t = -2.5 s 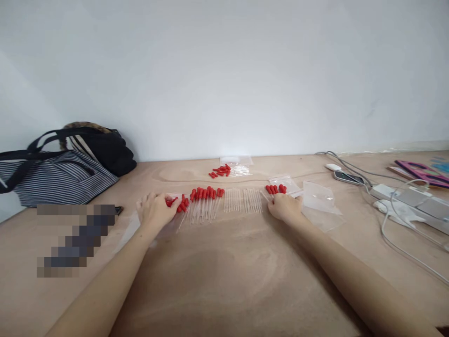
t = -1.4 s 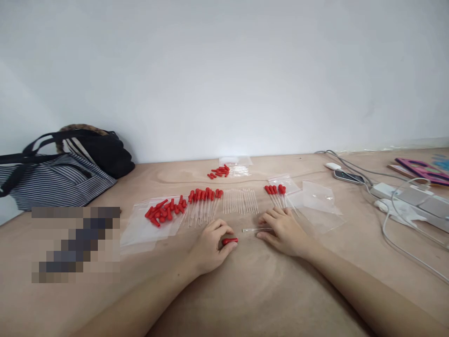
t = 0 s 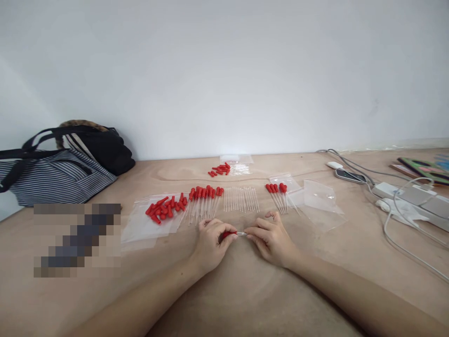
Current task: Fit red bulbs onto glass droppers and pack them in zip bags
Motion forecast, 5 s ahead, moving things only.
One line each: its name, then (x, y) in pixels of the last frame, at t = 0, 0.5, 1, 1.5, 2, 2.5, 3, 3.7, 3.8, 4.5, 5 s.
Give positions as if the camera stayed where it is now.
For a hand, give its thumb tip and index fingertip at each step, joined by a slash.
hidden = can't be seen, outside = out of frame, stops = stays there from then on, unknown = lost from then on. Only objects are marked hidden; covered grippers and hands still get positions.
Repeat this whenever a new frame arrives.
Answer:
red rubber bulb: (230, 234) (232, 237) (232, 238) (232, 233) (232, 234) (230, 231) (283, 187) (283, 187) (283, 187) hidden hidden
clear glass dropper tube: (244, 234) (244, 237) (243, 237) (244, 234) (245, 234) (244, 232) (289, 198) hidden hidden hidden hidden
red rubber bulb: hidden hidden hidden hidden hidden hidden hidden hidden hidden (154, 203) (227, 227)
clear glass dropper tube: hidden hidden hidden hidden hidden hidden hidden hidden (258, 199) (256, 198) (258, 222)
left hand: (235, 235)/(236, 236) (235, 237)/(237, 239) (237, 238)/(237, 240) (236, 235)/(237, 232) (237, 233)/(237, 235) (233, 232)/(236, 233) (229, 230)/(229, 220) (222, 227)/(221, 230) (217, 220)/(215, 224) (165, 200)/(160, 207) (218, 222)/(217, 224)
right hand: (251, 234)/(242, 233) (254, 236)/(246, 240) (251, 237)/(242, 238) (251, 233)/(244, 235) (251, 234)/(243, 233) (252, 233)/(246, 234) (287, 199)/(285, 204) (270, 199)/(273, 202) (259, 200)/(266, 206) (258, 197)/(263, 203) (266, 225)/(268, 228)

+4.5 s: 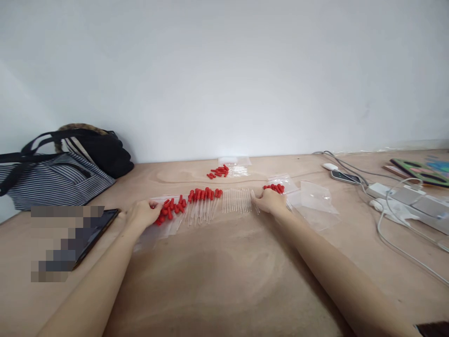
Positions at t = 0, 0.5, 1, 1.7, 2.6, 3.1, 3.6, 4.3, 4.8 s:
red rubber bulb: (154, 205) (226, 228) (229, 238) (232, 232) (230, 234) (230, 234) stops
clear glass dropper tube: (255, 199) (256, 223) (253, 230) (248, 232) (244, 235) stops
left hand: (164, 203)/(159, 209) (217, 223)/(217, 226) (230, 240)/(232, 236) (232, 233)/(238, 233) (232, 235)/(236, 236) (232, 235)/(237, 237) (233, 234)/(238, 238) (236, 238)/(239, 241) (238, 239)/(237, 240)
right hand: (256, 198)/(261, 204) (264, 226)/(266, 229) (263, 232)/(264, 233) (256, 232)/(253, 234) (254, 237)/(247, 237) (257, 235)/(248, 237) (256, 236)/(247, 237) (255, 236)/(248, 239) (252, 236)/(245, 239)

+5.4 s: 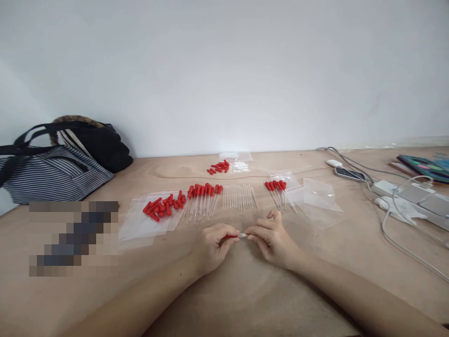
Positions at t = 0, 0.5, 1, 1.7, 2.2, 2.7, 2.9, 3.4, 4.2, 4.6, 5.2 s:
red rubber bulb: (231, 237) (232, 237) (281, 186) (282, 185) hidden hidden hidden hidden hidden hidden hidden
clear glass dropper tube: (244, 235) (243, 237) (285, 195) hidden hidden hidden hidden hidden hidden hidden hidden
red rubber bulb: hidden hidden hidden hidden (136, 204) (191, 216) (217, 222) (230, 231) (229, 231) (230, 233) (233, 235)
clear glass dropper tube: hidden hidden (255, 197) (255, 197) (256, 194) (260, 192) (257, 208) (247, 225) (242, 230) (241, 233) (242, 236)
left hand: (237, 237)/(240, 237) (239, 241)/(242, 234) (233, 238)/(238, 226) (231, 232)/(233, 230) (149, 199)/(144, 201) unknown
right hand: (252, 234)/(244, 237) (251, 236)/(246, 240) (285, 194)/(284, 201) (258, 200)/(263, 201) (262, 201)/(261, 199) (270, 204)/(264, 205) (268, 212)/(262, 214) (257, 228)/(249, 228) (254, 232)/(245, 230) (255, 235)/(247, 234) (253, 240)/(246, 239)

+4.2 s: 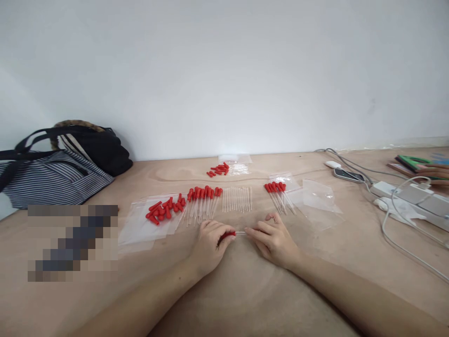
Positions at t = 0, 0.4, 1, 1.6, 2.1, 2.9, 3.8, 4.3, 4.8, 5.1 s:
red rubber bulb: (229, 234) (230, 236) (233, 238) (228, 238) (232, 238) (239, 218) (280, 186) hidden hidden hidden
clear glass dropper tube: (242, 233) (241, 236) (242, 239) (241, 236) (241, 237) (252, 219) (284, 196) hidden hidden hidden
red rubber bulb: hidden hidden hidden hidden hidden hidden hidden hidden (152, 202) (210, 218)
clear glass dropper tube: hidden hidden hidden hidden hidden hidden hidden (250, 197) (249, 195) (258, 202)
left hand: (233, 235)/(235, 236) (233, 236)/(237, 238) (234, 237)/(238, 241) (238, 242)/(237, 229) (235, 237)/(235, 239) (235, 237)/(235, 223) (227, 233)/(228, 233) (168, 204)/(167, 204) (154, 203)/(148, 206) (205, 220)/(204, 219)
right hand: (254, 234)/(245, 233) (256, 237)/(247, 237) (253, 243)/(246, 242) (252, 237)/(246, 238) (250, 237)/(246, 239) (259, 219)/(257, 221) (278, 195)/(279, 199) (251, 194)/(257, 200) (250, 195)/(255, 197) (259, 204)/(261, 211)

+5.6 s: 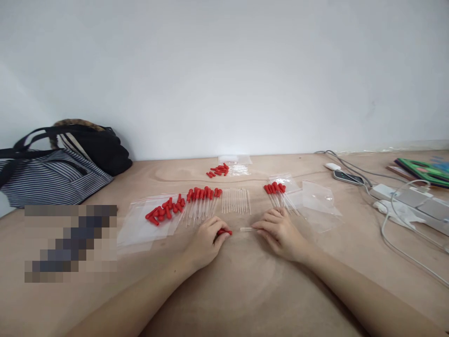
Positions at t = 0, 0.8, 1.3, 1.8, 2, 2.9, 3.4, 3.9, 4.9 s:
red rubber bulb: (226, 231) (230, 233) (230, 237) (234, 241) (234, 242) (232, 241) (231, 242) (281, 188) (283, 188)
clear glass dropper tube: (248, 229) (244, 234) (241, 238) (243, 243) (242, 244) (243, 241) (243, 241) (286, 198) hidden
left hand: (227, 233)/(231, 236) (232, 236)/(237, 234) (234, 237)/(238, 237) (236, 240)/(240, 242) (238, 242)/(241, 244) (235, 240)/(240, 242) (237, 243)/(241, 236) (232, 241)/(237, 224) (213, 223)/(213, 224)
right hand: (260, 230)/(252, 230) (253, 237)/(246, 236) (249, 242)/(246, 243) (251, 243)/(250, 247) (249, 244)/(246, 247) (248, 240)/(245, 241) (249, 239)/(245, 240) (283, 195)/(283, 204) (262, 199)/(266, 203)

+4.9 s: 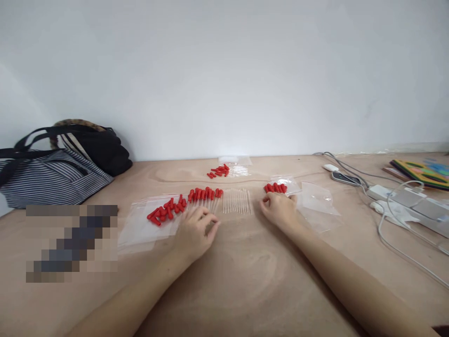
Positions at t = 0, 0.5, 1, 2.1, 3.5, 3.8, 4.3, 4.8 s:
clear glass dropper tube: hidden (248, 199) (247, 197) (247, 233) (244, 236) stops
right hand: (263, 199)/(266, 203) (251, 199)/(255, 204) (250, 201)/(253, 203) (261, 234)/(253, 235) (254, 240)/(250, 241) (258, 238)/(250, 240) (252, 237)/(249, 239) (251, 236)/(249, 239)

